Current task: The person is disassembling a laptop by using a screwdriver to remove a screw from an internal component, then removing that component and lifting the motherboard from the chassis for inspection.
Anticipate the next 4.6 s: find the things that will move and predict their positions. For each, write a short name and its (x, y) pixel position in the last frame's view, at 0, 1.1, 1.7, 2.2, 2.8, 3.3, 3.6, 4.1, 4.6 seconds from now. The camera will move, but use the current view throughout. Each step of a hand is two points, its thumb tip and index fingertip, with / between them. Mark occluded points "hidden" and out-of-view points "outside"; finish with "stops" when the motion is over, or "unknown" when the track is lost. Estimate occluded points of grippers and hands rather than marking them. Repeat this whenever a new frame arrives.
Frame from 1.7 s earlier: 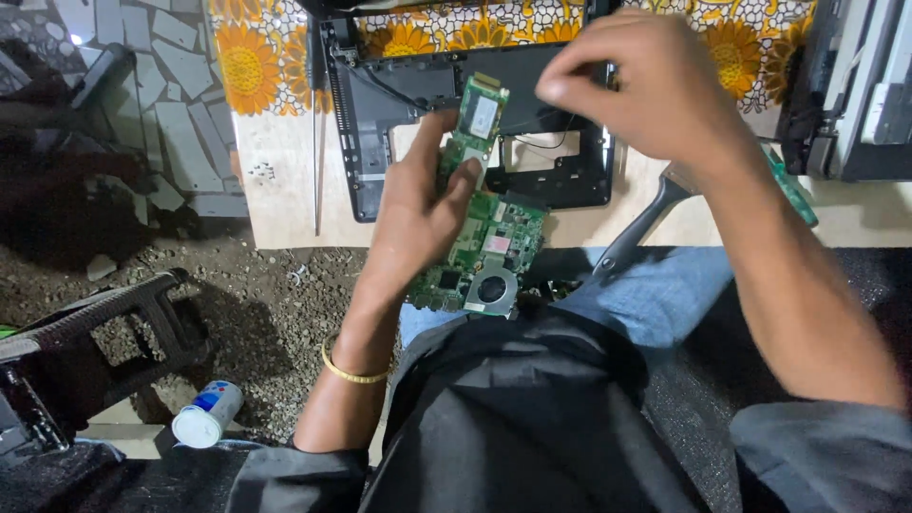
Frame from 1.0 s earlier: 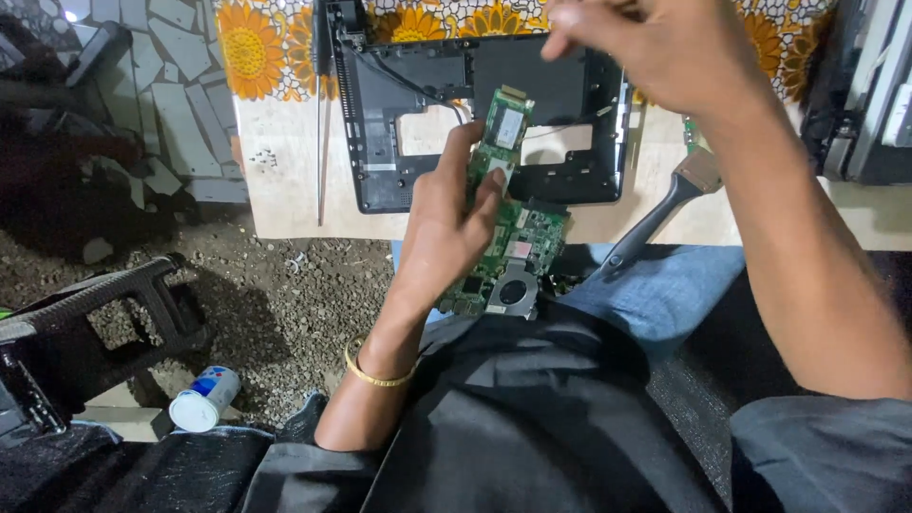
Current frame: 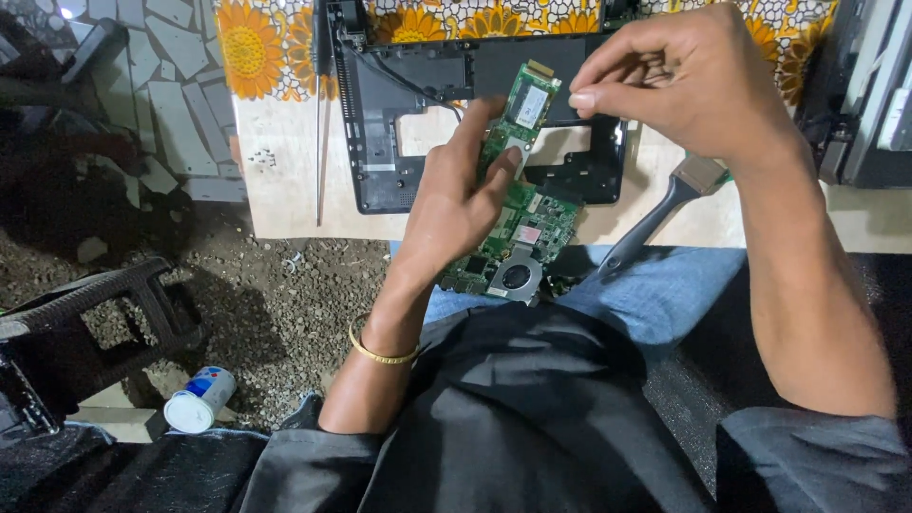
thin antenna wire: (581, 111) (573, 100) (573, 103) (565, 104) (570, 105) (572, 97) (579, 96) stops
left hand: (512, 158)/(511, 108) (521, 156)/(521, 99) (523, 157)/(523, 96) (522, 157)/(517, 96) (519, 157)/(516, 98) (523, 156)/(518, 94) (524, 155)/(520, 94) (523, 154)/(519, 88) (524, 157)/(513, 96)

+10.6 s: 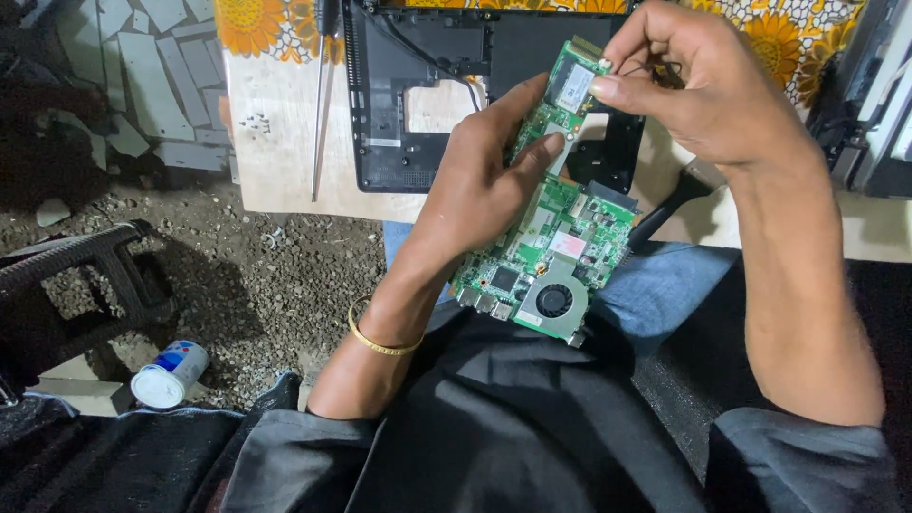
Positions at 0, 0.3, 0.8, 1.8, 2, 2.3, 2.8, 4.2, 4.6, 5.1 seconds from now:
thin antenna wire: (598, 90) (600, 86) (600, 85) (588, 58) (589, 63) (586, 71) (590, 66) stops
left hand: (551, 145)/(555, 77) (554, 146)/(557, 76) (553, 148)/(556, 79) (538, 135)/(525, 63) (536, 134)/(524, 64) (537, 135)/(527, 63) (540, 136)/(531, 63) (546, 138)/(541, 59) (543, 135)/(541, 62) (544, 134)/(548, 64)
right hand: (601, 99)/(607, 72) (611, 93)/(607, 66) (605, 94)/(605, 66) (598, 65)/(586, 43) (596, 74)/(593, 48) (597, 76)/(589, 53) (609, 71)/(594, 55) (610, 75)/(603, 56) (600, 72)/(601, 63) (611, 66)/(604, 59)

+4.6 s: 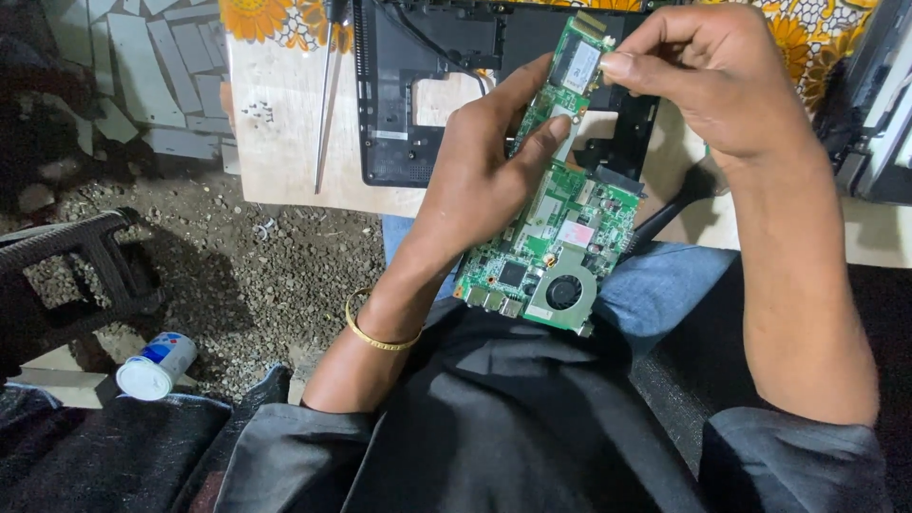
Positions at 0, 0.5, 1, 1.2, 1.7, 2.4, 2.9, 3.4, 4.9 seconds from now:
green laptop motherboard with fan: (557, 198) (557, 202) (558, 202) (559, 203) (558, 204) (523, 198) (495, 187) (511, 152) (437, 61)
thin antenna wire: (604, 67) (607, 67) (609, 67) (610, 68) (604, 72) (696, 345) stops
left hand: (557, 132)/(558, 59) (559, 131)/(565, 62) (561, 133)/(568, 65) (561, 132)/(567, 63) (565, 129)/(574, 61) (533, 127)/(534, 70) (549, 115)/(566, 49) (553, 75)/(592, 33) (314, 181)/(308, 154)
right hand: (611, 74)/(612, 64) (622, 68)/(615, 61) (624, 72)/(617, 62) (622, 71)/(618, 61) (611, 81)/(618, 71) (693, 25)/(690, 6) (556, 228)/(571, 161) (549, 195)/(532, 139) (486, 142)/(492, 121)

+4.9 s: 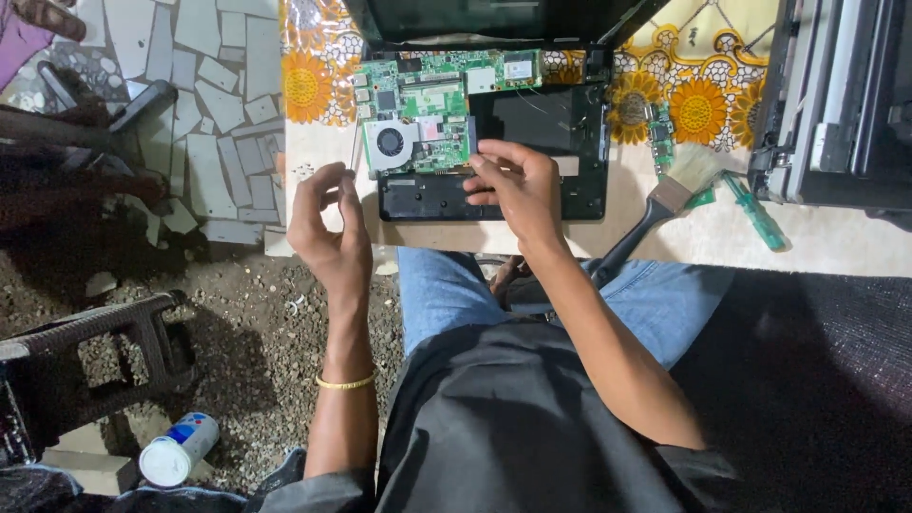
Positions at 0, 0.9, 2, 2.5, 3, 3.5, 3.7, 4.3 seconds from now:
green laptop motherboard with fan: (435, 104) (472, 168) (484, 194) (496, 215) (496, 217) (487, 208) (480, 183) (484, 137)
left hand: (342, 182)/(340, 159) (408, 204)/(393, 171) (422, 227)/(406, 195) (435, 246)/(422, 217) (431, 243)/(413, 211) (427, 232)/(424, 198) (427, 197)/(420, 173) (418, 151)/(423, 137)
right hand: (473, 159)/(478, 149) (509, 223)/(520, 202) (530, 243)/(536, 226) (529, 250)/(535, 230) (532, 245)/(533, 230) (545, 209)/(535, 183) (567, 168)/(531, 157) (560, 105)/(543, 120)

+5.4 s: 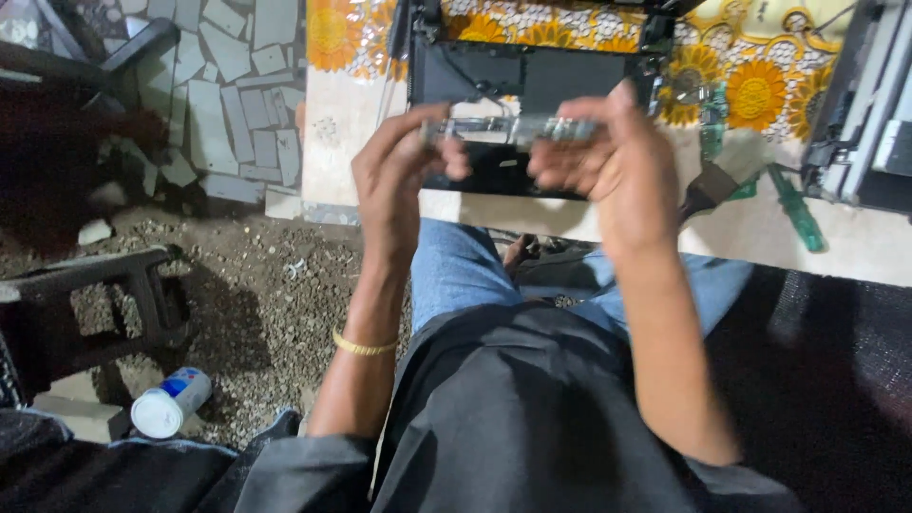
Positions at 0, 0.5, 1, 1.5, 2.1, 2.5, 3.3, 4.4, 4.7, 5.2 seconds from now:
green laptop motherboard with fan: (510, 130) (498, 164) (513, 171) (517, 175) (521, 183) (518, 180) (513, 170) (540, 226) (547, 237) (555, 230)
black display cable with connector: (470, 84) (470, 84) (470, 84) (470, 84) (470, 84) (470, 84) (470, 84) (470, 84) (477, 94) (491, 92)
left hand: (421, 136)/(444, 111) (427, 205)/(402, 156) (451, 218)/(436, 180) (452, 216)/(438, 184) (451, 223)/(440, 195) (452, 220)/(440, 193) (448, 215)/(435, 182) (470, 159)/(476, 148) (499, 175)/(508, 161) (490, 155)/(499, 146)
right hand: (618, 108)/(565, 114) (532, 212)/(553, 201) (543, 205)/(547, 188) (550, 204)/(552, 191) (551, 208)/(556, 192) (547, 207)/(553, 191) (543, 208)/(545, 189) (581, 250)/(581, 233) (590, 256)/(593, 238) (598, 254)/(600, 235)

